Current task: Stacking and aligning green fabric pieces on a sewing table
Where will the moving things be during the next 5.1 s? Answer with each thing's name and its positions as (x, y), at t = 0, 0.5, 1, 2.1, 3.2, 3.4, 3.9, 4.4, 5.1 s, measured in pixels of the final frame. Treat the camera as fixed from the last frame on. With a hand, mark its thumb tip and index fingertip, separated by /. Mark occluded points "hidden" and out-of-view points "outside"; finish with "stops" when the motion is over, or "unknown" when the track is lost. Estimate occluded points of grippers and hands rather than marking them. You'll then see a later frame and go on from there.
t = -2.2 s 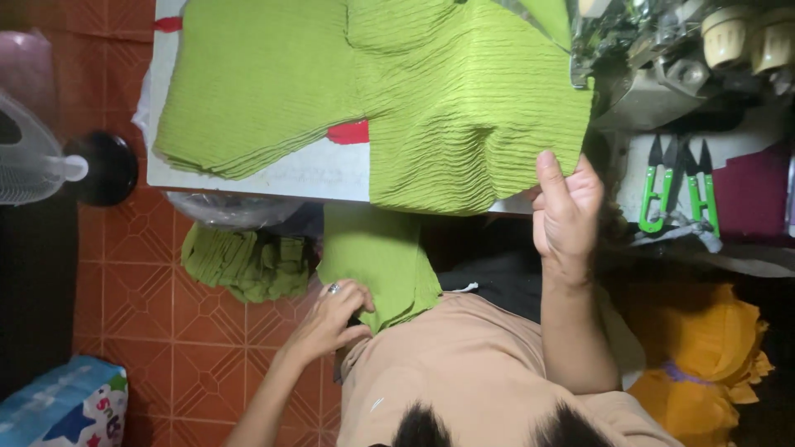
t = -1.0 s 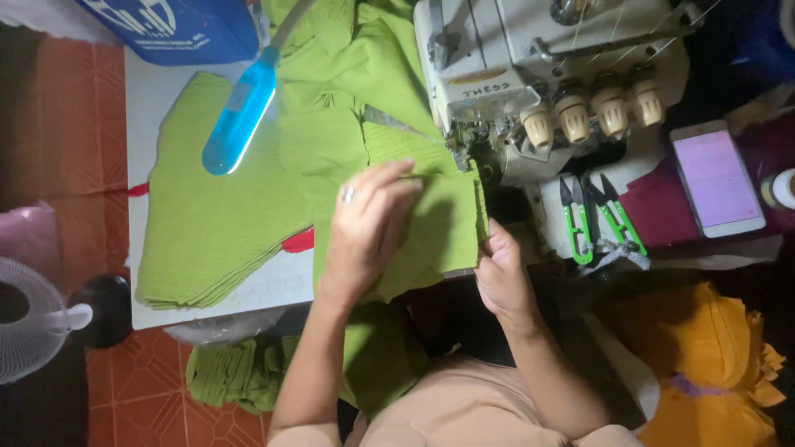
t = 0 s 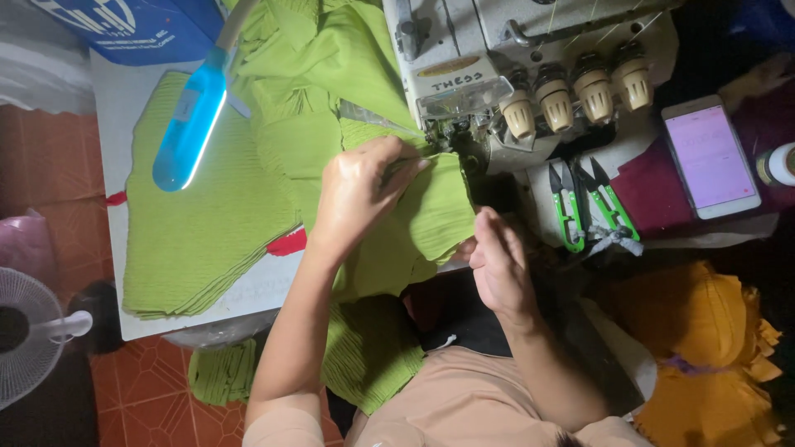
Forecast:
green ribbed fabric piece: (366, 132) (363, 137) (353, 127) (300, 187) hidden hidden hidden hidden hidden
green ribbed fabric piece: (410, 230) (401, 235) (398, 234) (373, 214) (316, 144) stops
green ribbed fabric piece: hidden hidden hidden hidden hidden hidden (178, 215) (110, 192) (403, 216)
red fabric strip: (287, 243) (287, 243) (287, 243) (287, 243) (287, 243) (287, 243) (277, 244) (248, 266) (248, 266)
left hand: (418, 167)/(415, 167) (411, 180)/(406, 176) (419, 157)/(402, 150) (399, 139)/(355, 110) (373, 422)/(376, 377) (349, 415)/(351, 374) (283, 213)/(269, 221) (76, 191)/(85, 171) (414, 197)/(415, 159)
right hand: (480, 214)/(455, 211) (445, 246)/(439, 258) (455, 231)/(446, 251) (446, 216)/(441, 249) (412, 237)/(412, 254) (414, 243)/(414, 255) (414, 245)/(414, 259) (417, 237)/(423, 254) (412, 235)/(407, 235)

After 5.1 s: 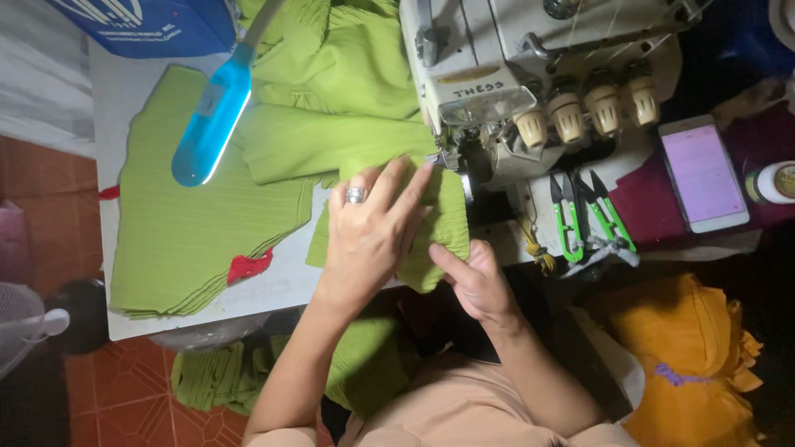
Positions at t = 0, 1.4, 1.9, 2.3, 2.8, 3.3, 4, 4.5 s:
green ribbed fabric piece: (416, 223) (396, 218) (394, 223) (427, 184) (377, 282) (380, 279) (343, 227) (328, 219)
green ribbed fabric piece: hidden (355, 360) (352, 357) (398, 278) (429, 229) (423, 228) (450, 214) (436, 206)
left hand: (428, 204)/(431, 168) (339, 409)/(339, 407) (302, 372)/(311, 372) (426, 221)/(424, 221) (445, 168)/(445, 163) (437, 176)/(430, 171) (447, 201)/(439, 158) (448, 212)/(432, 158)
right hand: (423, 243)/(419, 242) (467, 221)/(457, 227) (496, 213)/(452, 211) (511, 209)/(461, 224) (491, 212)/(453, 226) (448, 251)/(451, 268) (456, 243)/(454, 272) (459, 218)/(458, 246)

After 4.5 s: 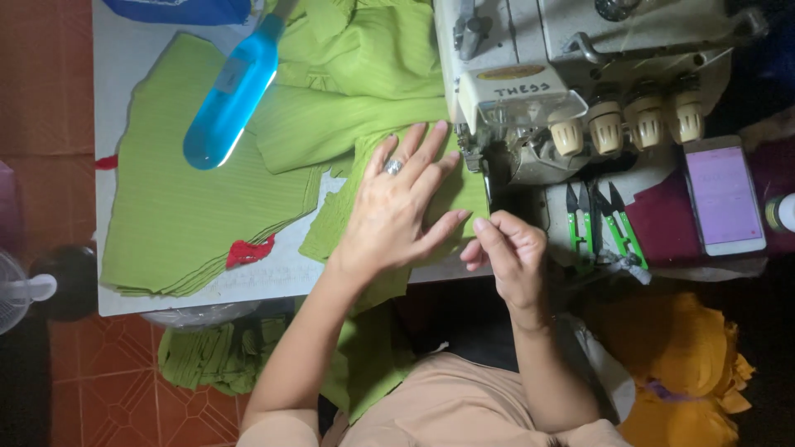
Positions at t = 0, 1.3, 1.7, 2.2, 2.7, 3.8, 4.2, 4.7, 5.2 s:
green ribbed fabric piece: (342, 211) (377, 140) (339, 171) (339, 171) (339, 171) hidden hidden hidden hidden
green ribbed fabric piece: (453, 205) (397, 120) (392, 136) (392, 136) (392, 136) hidden hidden hidden hidden
green ribbed fabric piece: hidden hidden hidden (154, 201) (401, 341) (399, 193) (394, 210) (391, 218) (460, 176)
green ribbed fabric piece: hidden hidden hidden hidden hidden hidden (351, 348) (283, 350) (358, 191)
stack of flat green fabric panels: (193, 186) (193, 186) (156, 205) (159, 214) stops
crumpled heap of green fabric: (360, 50) (365, 73) (358, 76) stops
left hand: (469, 214)/(457, 155) (345, 175)/(302, 77) (202, 209)/(159, 187) (226, 234)/(214, 235) (390, 336)/(381, 316) (429, 279)/(428, 265) (333, 403)/(329, 400) (209, 346)/(222, 329) (391, 264)/(401, 272)
right hand: (477, 219)/(473, 248) (477, 225)/(470, 256) (464, 233)/(456, 259) (466, 241)/(457, 263) (393, 338)/(402, 316) (458, 222)/(455, 220) (462, 225)/(460, 215) (463, 232)/(463, 213) (463, 245)/(462, 220)

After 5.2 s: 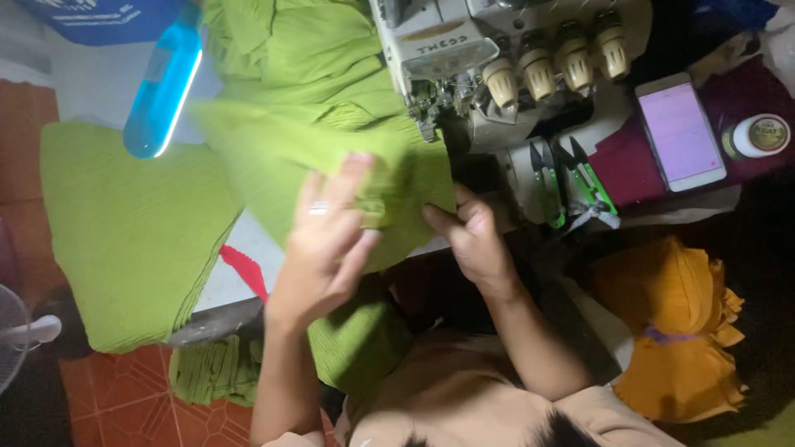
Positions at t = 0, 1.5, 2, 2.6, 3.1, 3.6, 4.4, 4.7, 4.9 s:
green ribbed fabric piece: (416, 149) (294, 153) (280, 163) (302, 196) (284, 159) (279, 168) hidden hidden hidden
green ribbed fabric piece: (317, 174) (400, 210) (403, 209) (422, 190) (367, 221) (358, 201) (358, 201) hidden hidden
green ribbed fabric piece: hidden hidden hidden hidden hidden hidden (25, 226) (216, 172) (380, 185)
left hand: (350, 234)/(363, 241) (408, 135)/(400, 134) (407, 149)/(395, 142) (420, 175)/(409, 153) (400, 132)/(376, 104) (243, 239)/(217, 228) (43, 237)/(46, 230) (284, 239)/(278, 224) (387, 213)/(377, 191)
right hand: (425, 213)/(421, 189) (443, 207)/(432, 203) (439, 227)/(432, 238) (441, 202)/(433, 227) (438, 167)/(435, 212) (440, 216)/(437, 244) (250, 247)/(238, 235) (424, 185)/(355, 182) (475, 180)/(410, 166)

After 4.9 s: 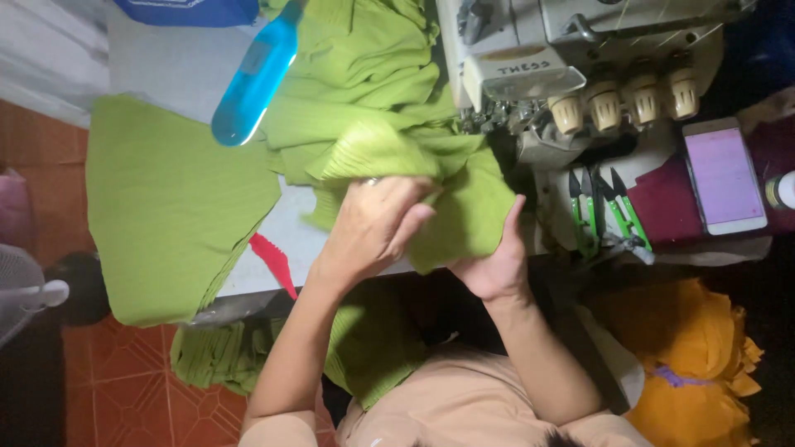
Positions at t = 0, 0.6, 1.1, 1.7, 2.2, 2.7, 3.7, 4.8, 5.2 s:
green ribbed fabric piece: (429, 192) (425, 177) (405, 200) (402, 204) (404, 206) (433, 188) (363, 246) (349, 210) (340, 173)
green ribbed fabric piece: hidden hidden hidden (364, 340) (344, 334) (416, 286) (441, 209) (455, 185) (407, 228)
crumpled heap of green fabric: (360, 68) (360, 68) (360, 68) (360, 68) (360, 68) (360, 68) (360, 68) (360, 68) (350, 89)
left hand: (438, 221)/(428, 199) (452, 158)/(398, 132) (360, 375)/(352, 352) (350, 390)/(343, 387) (291, 318)/(295, 315) (431, 264)/(410, 222) (467, 149)/(462, 146) (469, 179)/(461, 155) (451, 138)/(436, 110)
right hand: (520, 199)/(456, 178) (449, 216)/(461, 219) (478, 220)/(470, 224) (489, 215)/(494, 232) (497, 209)/(488, 221) (515, 207)/(492, 215) (474, 224)/(470, 221) (479, 204)/(476, 178) (478, 196)/(469, 172)

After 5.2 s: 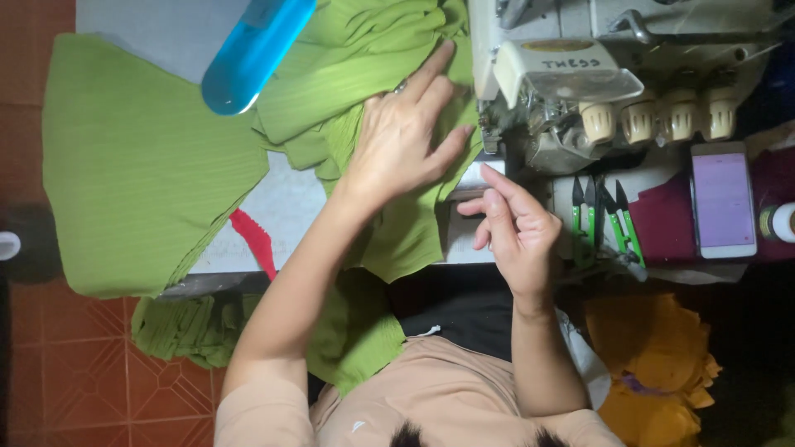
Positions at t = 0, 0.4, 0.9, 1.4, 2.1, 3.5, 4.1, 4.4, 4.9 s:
green ribbed fabric piece: (410, 223) (418, 197) (361, 147) (361, 147) (361, 147) hidden hidden hidden hidden
green ribbed fabric piece: hidden hidden hidden (131, 150) (368, 332) (392, 197) (401, 196) (471, 173) (481, 167)
green ribbed fabric piece: hidden hidden hidden hidden hidden (342, 335) (123, 240) (400, 157) (432, 218)
crumpled heap of green fabric: (360, 62) (341, 78) (327, 31) (335, 52) stops
left hand: (467, 130)/(454, 97) (400, 191)/(366, 130) (223, 20)/outside (247, 205)/(217, 190) (329, 330)/(340, 299) (333, 389)/(326, 383) (151, 261)/(149, 250) (431, 223)/(424, 216) (444, 158)/(455, 162)
right hand: (490, 196)/(482, 169) (486, 225)/(481, 196) (484, 234)/(471, 217) (446, 250)/(431, 239) (419, 299)/(408, 299) (471, 210)/(473, 192) (475, 210)/(476, 197) (474, 211)/(472, 201) (482, 216)/(482, 199)

